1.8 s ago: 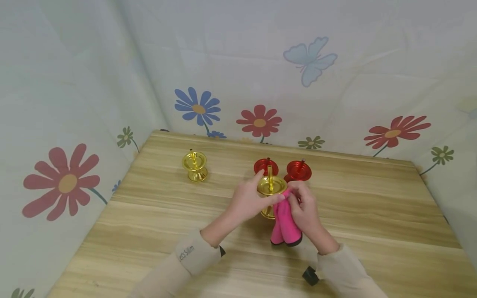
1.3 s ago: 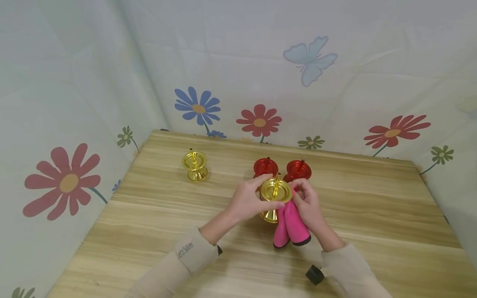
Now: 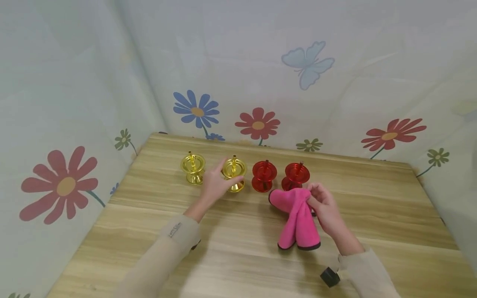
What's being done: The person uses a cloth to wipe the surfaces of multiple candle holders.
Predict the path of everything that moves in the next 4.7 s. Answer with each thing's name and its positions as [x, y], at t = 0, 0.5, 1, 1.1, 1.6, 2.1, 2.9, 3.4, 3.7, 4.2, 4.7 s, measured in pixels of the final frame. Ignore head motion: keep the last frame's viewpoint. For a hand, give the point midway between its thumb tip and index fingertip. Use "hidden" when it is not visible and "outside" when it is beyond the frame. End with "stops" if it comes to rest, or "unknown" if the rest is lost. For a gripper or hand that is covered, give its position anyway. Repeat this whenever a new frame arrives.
red candle holder: [264, 175] [264, 175] [264, 175] [264, 175] [264, 175] [264, 175] [266, 176] [264, 175] [264, 183] [266, 200] [271, 202]
pink cloth: [297, 217] [297, 218] [297, 219] [297, 219] [298, 219] [299, 219] [300, 219] [301, 219] [305, 215] [303, 206] [289, 211]
left hand: [231, 166] [228, 164] [225, 163] [225, 163] [225, 154] [257, 166] [260, 170] [259, 169] [260, 179] [264, 194] [271, 196]
right hand: [300, 193] [300, 196] [300, 196] [299, 196] [300, 196] [303, 197] [303, 197] [304, 196] [310, 191] [313, 185] [292, 200]

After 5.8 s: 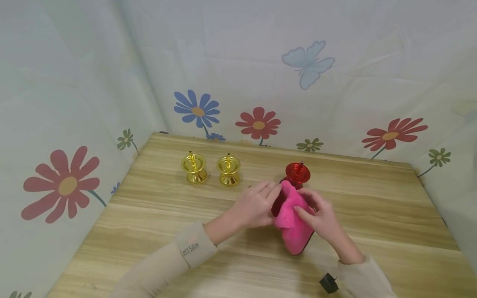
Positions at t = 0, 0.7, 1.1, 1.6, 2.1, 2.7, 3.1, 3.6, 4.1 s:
red candle holder: [274, 204] [274, 205] [272, 206] [272, 207] [271, 208] [267, 208] [270, 208] [263, 209] [270, 208]
pink cloth: [294, 218] [296, 220] [303, 209] [306, 209] [307, 220] [306, 218] [305, 221] stops
left hand: [277, 201] [275, 203] [275, 203] [278, 204] [275, 203] [273, 204] [274, 205] [269, 208] [274, 208]
right hand: [289, 199] [292, 202] [283, 207] [276, 206] [276, 202] [273, 207] [274, 203] [270, 208] [274, 205]

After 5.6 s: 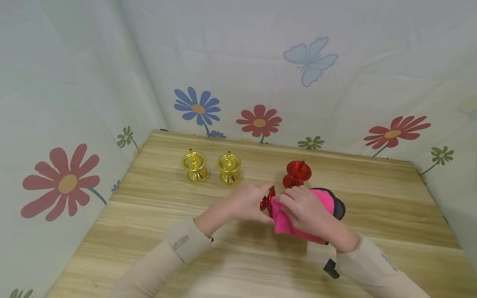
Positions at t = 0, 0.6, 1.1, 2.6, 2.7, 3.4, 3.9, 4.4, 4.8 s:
red candle holder: [267, 204] [260, 197] [267, 198] [271, 210] [270, 210] [268, 209] [270, 202] [271, 202] [268, 211]
pink cloth: [306, 216] [312, 220] [300, 218] [296, 226] [295, 227] [297, 235] [294, 232] [293, 234] [297, 233]
left hand: [270, 206] [260, 196] [269, 198] [276, 211] [276, 212] [271, 206] [266, 195] [270, 200] [272, 206]
right hand: [273, 204] [287, 197] [286, 189] [276, 203] [275, 204] [276, 206] [279, 201] [277, 201] [276, 205]

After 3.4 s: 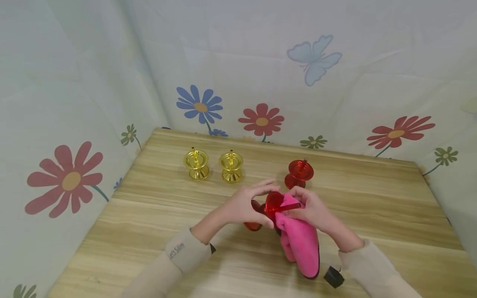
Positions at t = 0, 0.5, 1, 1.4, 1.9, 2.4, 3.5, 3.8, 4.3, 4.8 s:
red candle holder: [270, 209] [273, 201] [273, 201] [270, 210] [274, 200] [270, 211] [271, 203] [270, 204] [272, 198] [269, 206]
left hand: [273, 205] [269, 194] [273, 200] [275, 205] [273, 199] [275, 207] [271, 199] [270, 197] [268, 196] [271, 204]

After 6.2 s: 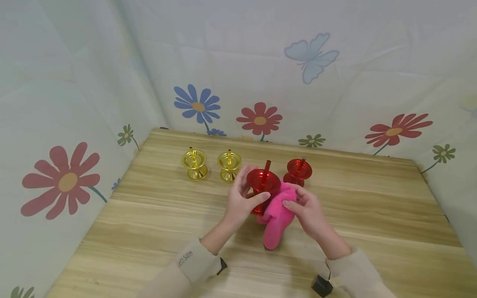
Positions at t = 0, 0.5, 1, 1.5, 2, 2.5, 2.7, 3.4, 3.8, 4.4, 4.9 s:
red candle holder: [262, 189] [263, 190] [264, 192] [271, 189] [271, 189] [270, 202] [272, 194] [274, 203] [276, 194] stops
pink cloth: [278, 214] [274, 220] [273, 222] [278, 219] [278, 217] [281, 228] [281, 223] [284, 229] [285, 223] [290, 219] [290, 224]
left hand: [254, 176] [255, 181] [256, 180] [258, 176] [263, 180] [262, 185] [259, 182] [268, 191] [264, 182] [271, 188] [265, 184]
right hand: [275, 191] [274, 196] [272, 197] [278, 192] [278, 192] [281, 197] [282, 194] [284, 197] [288, 192] stops

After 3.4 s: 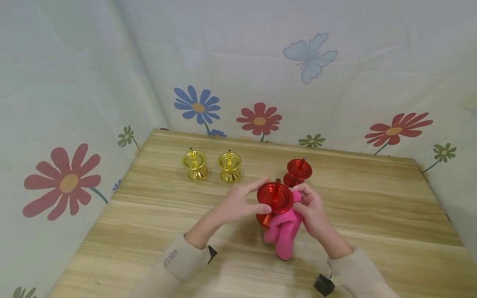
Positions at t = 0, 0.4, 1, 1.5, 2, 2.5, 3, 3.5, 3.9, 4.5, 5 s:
red candle holder: [274, 203] [276, 194] [277, 195] [278, 197] [277, 191] [279, 204] [283, 190] [277, 192] [277, 205] [263, 190] [265, 172]
pink cloth: [284, 228] [285, 223] [289, 219] [290, 223] [287, 217] [291, 230] [292, 215] [289, 218] [291, 228] [305, 218] [308, 218]
left hand: [267, 191] [263, 182] [270, 188] [265, 184] [274, 184] [276, 193] [270, 182] [277, 189] [275, 205] [261, 185] [261, 170]
right hand: [284, 197] [288, 192] [290, 192] [291, 192] [288, 190] [292, 196] [296, 190] [288, 193] [288, 200] [304, 196] [308, 196]

